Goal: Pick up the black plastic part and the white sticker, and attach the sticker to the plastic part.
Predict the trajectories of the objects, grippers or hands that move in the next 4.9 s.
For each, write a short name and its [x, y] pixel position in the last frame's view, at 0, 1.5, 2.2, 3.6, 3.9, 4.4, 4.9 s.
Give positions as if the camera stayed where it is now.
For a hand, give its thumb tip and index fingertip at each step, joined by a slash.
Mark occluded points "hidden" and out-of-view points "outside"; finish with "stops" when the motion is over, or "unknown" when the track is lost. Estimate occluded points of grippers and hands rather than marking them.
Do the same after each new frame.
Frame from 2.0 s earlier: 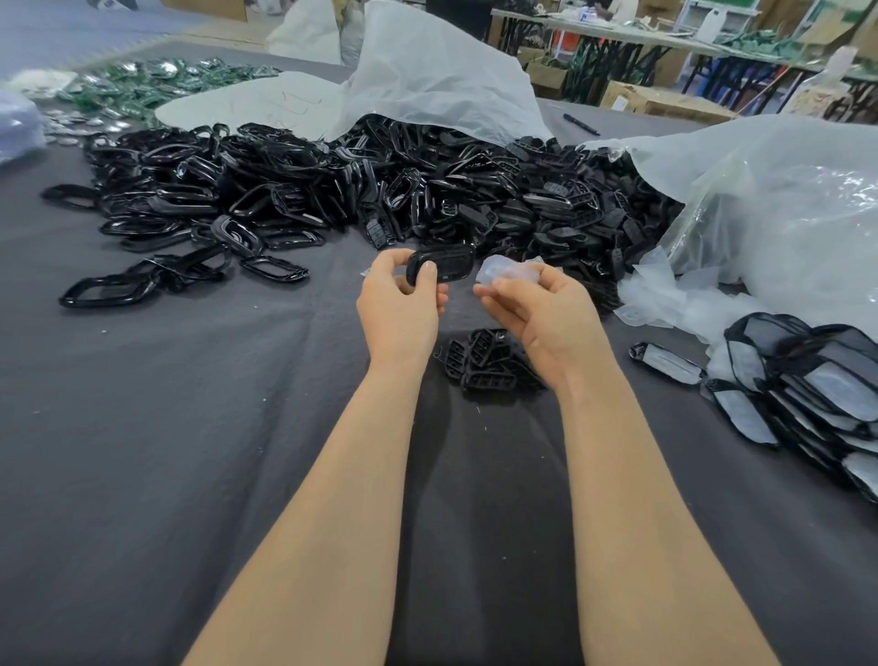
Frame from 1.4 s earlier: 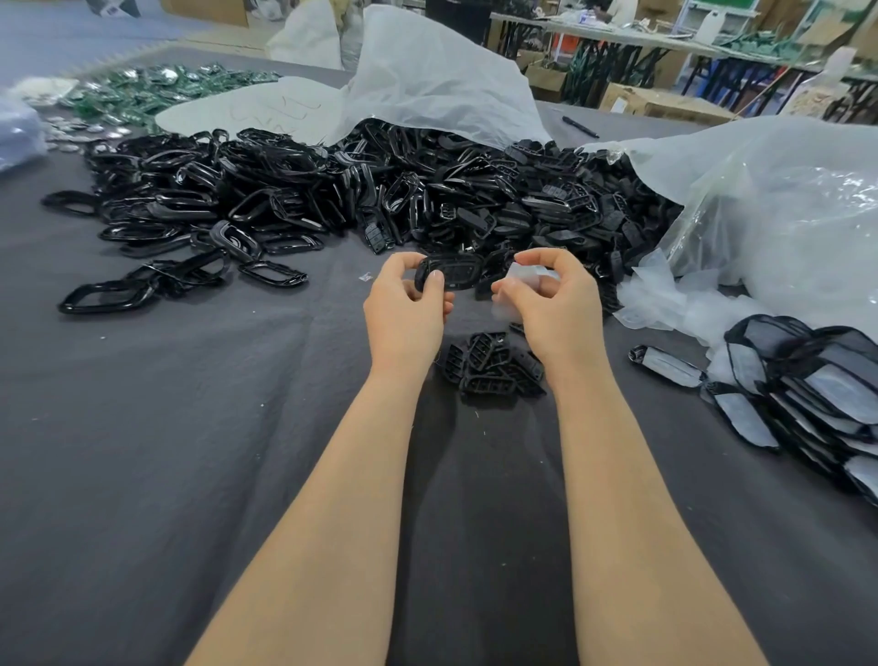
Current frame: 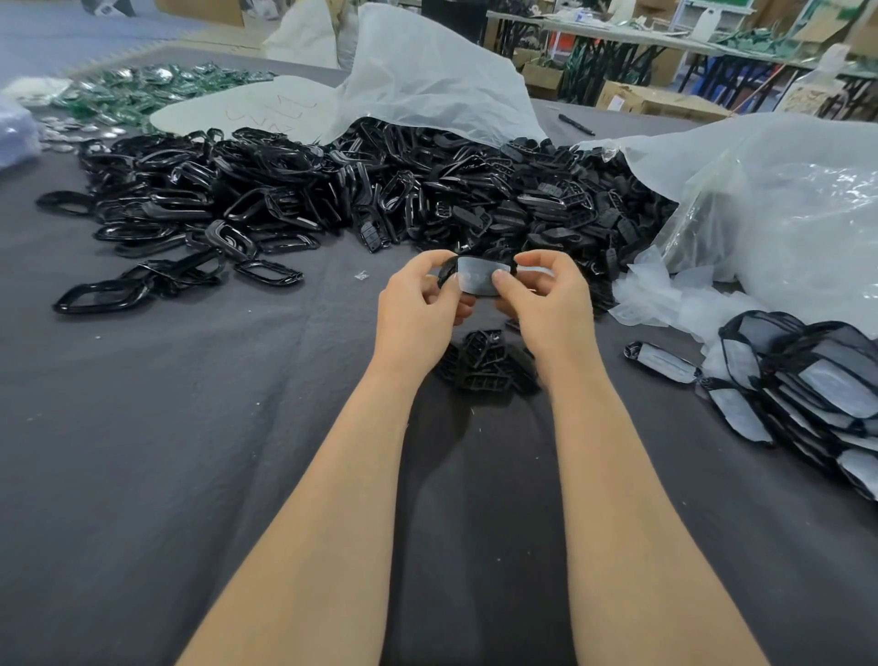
black oval plastic buckle: [477, 276] [466, 287] [470, 283] [845, 377] [847, 372] [842, 394] [842, 394]
white translucent sticker: [481, 276] [469, 287] [471, 283] [842, 379] [837, 379] [843, 394] [843, 394]
left hand: [451, 276]/[455, 253] [447, 276]/[468, 269] [455, 285]/[463, 270] [835, 364]/[802, 345] [827, 366]/[795, 333] [617, 237]/[612, 226] [223, 270]/[221, 250]
right hand: [497, 272]/[513, 262] [486, 283]/[488, 272] [484, 288]/[495, 270] outside outside [651, 254]/[650, 258] [274, 291]/[273, 253]

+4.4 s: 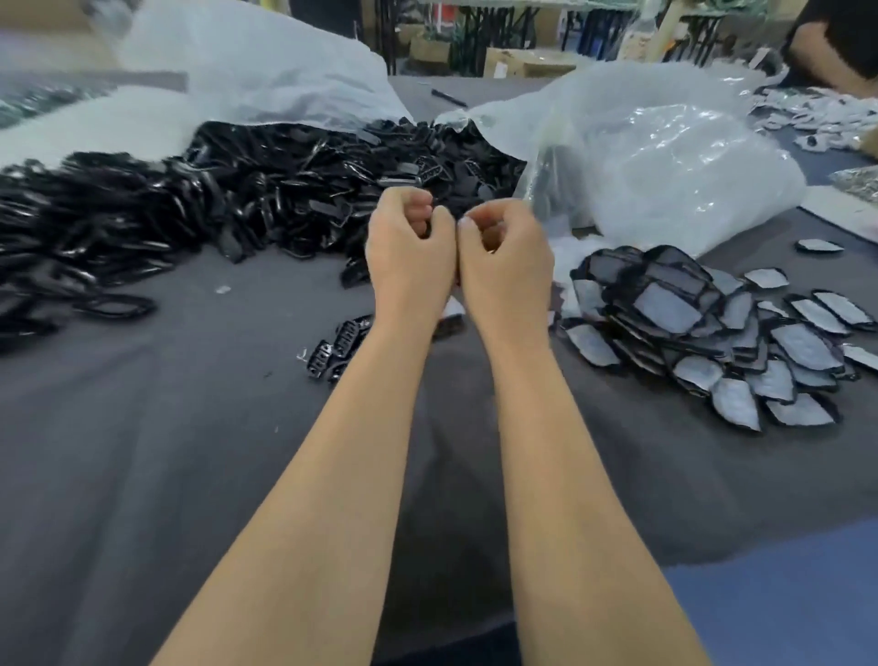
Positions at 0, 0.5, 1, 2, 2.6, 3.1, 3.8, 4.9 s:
black oval plastic frame: [112, 306] [105, 309] [151, 245] [307, 274] [313, 274] [325, 268] [320, 270] [329, 281]
small black plastic insert: hidden hidden hidden [336, 263] [329, 263] [320, 270] [317, 270] [321, 281]
left hand: [436, 204]/[430, 194] [38, 313]/[34, 292] [143, 249]/[171, 261] [275, 279]/[273, 259] [280, 275]/[285, 252] [289, 270]/[299, 246] [297, 280]/[290, 256] [305, 276]/[300, 274]
right hand: [463, 215]/[463, 218] [113, 324]/[105, 283] [157, 277]/[147, 273] [342, 265]/[346, 255] [348, 254]/[348, 249] [336, 255]/[339, 256] [363, 260]/[342, 254] [340, 271]/[337, 262]

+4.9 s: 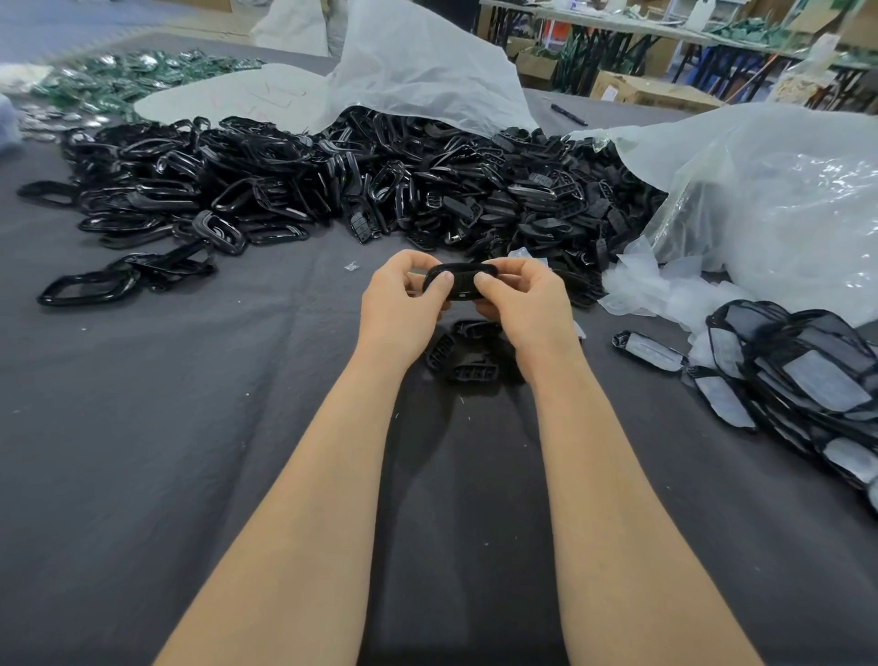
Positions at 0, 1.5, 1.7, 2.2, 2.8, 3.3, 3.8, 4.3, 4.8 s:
white translucent sticker: hidden hidden [556, 316] [531, 258] [515, 257] [465, 268] [471, 271] [474, 279] [469, 279]
left hand: [446, 273]/[447, 270] [428, 278]/[426, 272] [423, 272]/[421, 265] [427, 270]/[426, 265] [430, 267]/[428, 262] [448, 263]/[444, 258] [443, 268]/[444, 260] [447, 272]/[454, 266] [439, 265]/[448, 263]
right hand: [478, 273]/[481, 265] [528, 262]/[526, 253] [565, 318]/[578, 307] [528, 268]/[537, 246] [530, 256]/[535, 244] [486, 265]/[481, 263] [489, 266]/[505, 248] [488, 282]/[496, 277] [485, 280]/[491, 275]

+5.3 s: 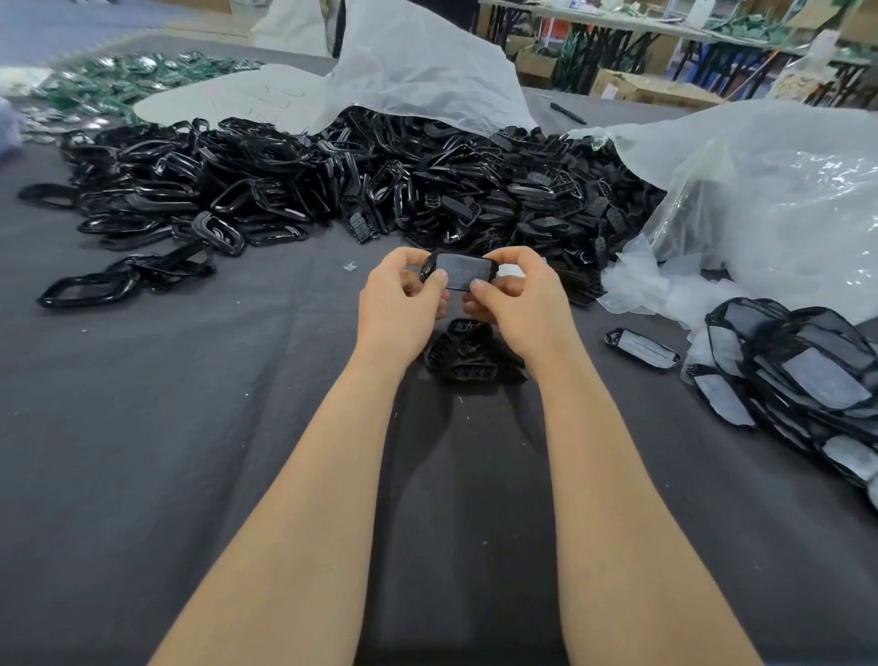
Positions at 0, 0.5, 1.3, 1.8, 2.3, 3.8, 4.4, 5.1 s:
black oval plastic frame: [458, 271] [457, 273] [462, 280] [464, 276] [458, 288] [460, 278] [463, 278] [768, 287]
white translucent sticker: [462, 271] [455, 273] [460, 274] [463, 275] [460, 288] [462, 278] [465, 278] [770, 287]
left hand: [439, 268]/[438, 258] [454, 283]/[457, 267] [470, 296]/[476, 276] [470, 278]/[468, 267] [447, 278]/[460, 270] [444, 279]/[444, 268] [442, 279]/[449, 262] [709, 284]/[710, 269]
right hand: [476, 282]/[483, 261] [472, 268]/[474, 267] [463, 273]/[463, 267] [474, 273]/[472, 264] [473, 283]/[454, 270] [476, 285]/[473, 259] [488, 287]/[481, 258] [783, 288]/[796, 286]

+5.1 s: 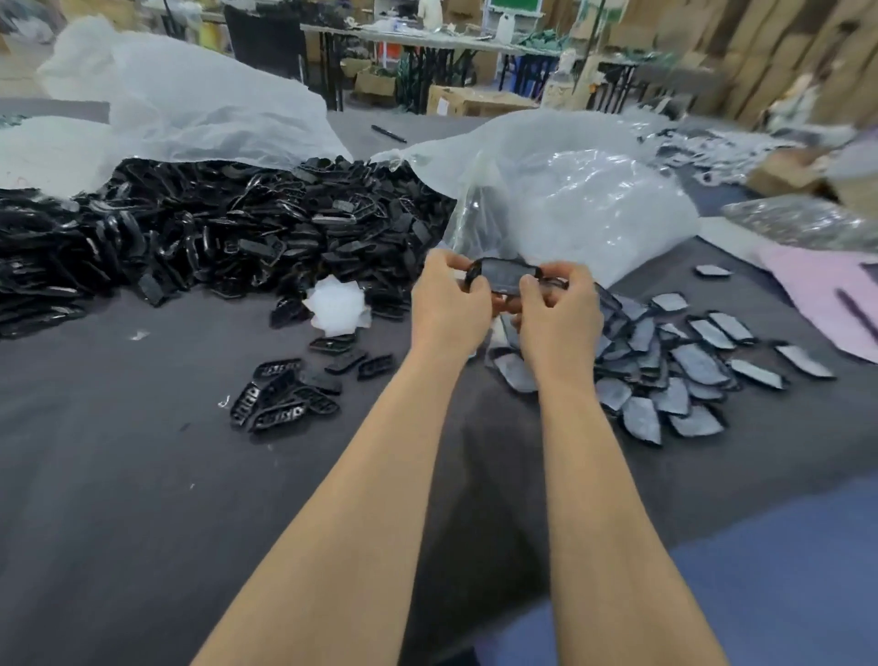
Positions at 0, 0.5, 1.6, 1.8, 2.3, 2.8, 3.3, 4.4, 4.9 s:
black oval plastic frame: [502, 276] [612, 308] hidden hidden hidden [556, 346] stops
white translucent sticker: [503, 276] [610, 313] hidden hidden hidden [556, 346] stops
black oval plastic frame: [21, 321] [21, 321] [21, 321] [3, 314] [34, 314] [205, 295] [224, 320] stops
small black plastic insert: hidden hidden hidden hidden hidden hidden [322, 316] [254, 303] [269, 300]
left hand: [476, 279]/[471, 266] [581, 302]/[561, 290] outside outside outside/[24, 310] [202, 302]/[221, 299] [199, 321]/[200, 311] [194, 317]/[198, 302] [196, 318]/[198, 303]
right hand: [526, 271]/[536, 268] [630, 321]/[647, 311] [85, 328]/[77, 308] [37, 342]/[30, 309] [61, 328]/[72, 315] [233, 301]/[202, 268] [314, 320]/[321, 319] [271, 299]/[269, 290] [278, 304]/[263, 285]

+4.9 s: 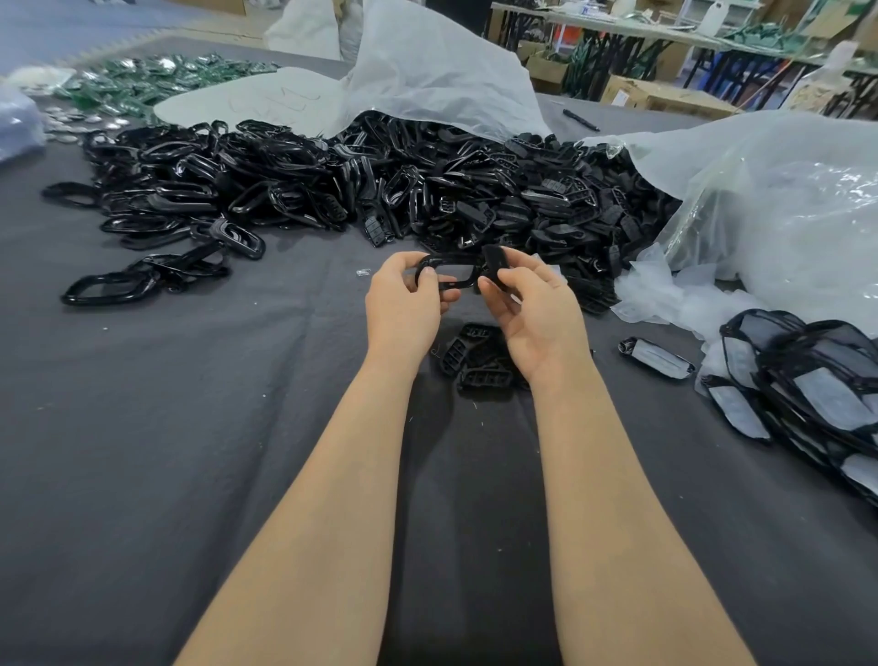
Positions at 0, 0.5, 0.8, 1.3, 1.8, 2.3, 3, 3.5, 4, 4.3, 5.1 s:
black oval plastic frame: [447, 271] [449, 271] [455, 269] [475, 264] [468, 266] [469, 277] [453, 274] stops
small black plastic insert: [494, 265] [484, 265] [483, 267] [479, 266] [471, 268] [470, 279] [457, 274] stops
bunch of white stickers: [539, 282] [539, 282] [539, 282] [539, 282] [539, 282] [539, 282] [539, 282] [540, 285] [507, 278] [524, 279] [527, 267]
left hand: [422, 266]/[428, 253] [426, 267]/[431, 252] [430, 263]/[438, 248] [458, 260]/[467, 247] [457, 264]/[456, 247] [464, 274]/[461, 258] [437, 267]/[437, 257] stops
right hand: [499, 271]/[496, 249] [480, 270]/[483, 245] [499, 256]/[506, 255] [499, 255]/[514, 259] [489, 259]/[497, 255] [482, 275]/[498, 276] [560, 285]/[577, 273] [560, 295]/[571, 262] [535, 281]/[539, 248] [557, 274]/[553, 265] [539, 269]/[540, 274]

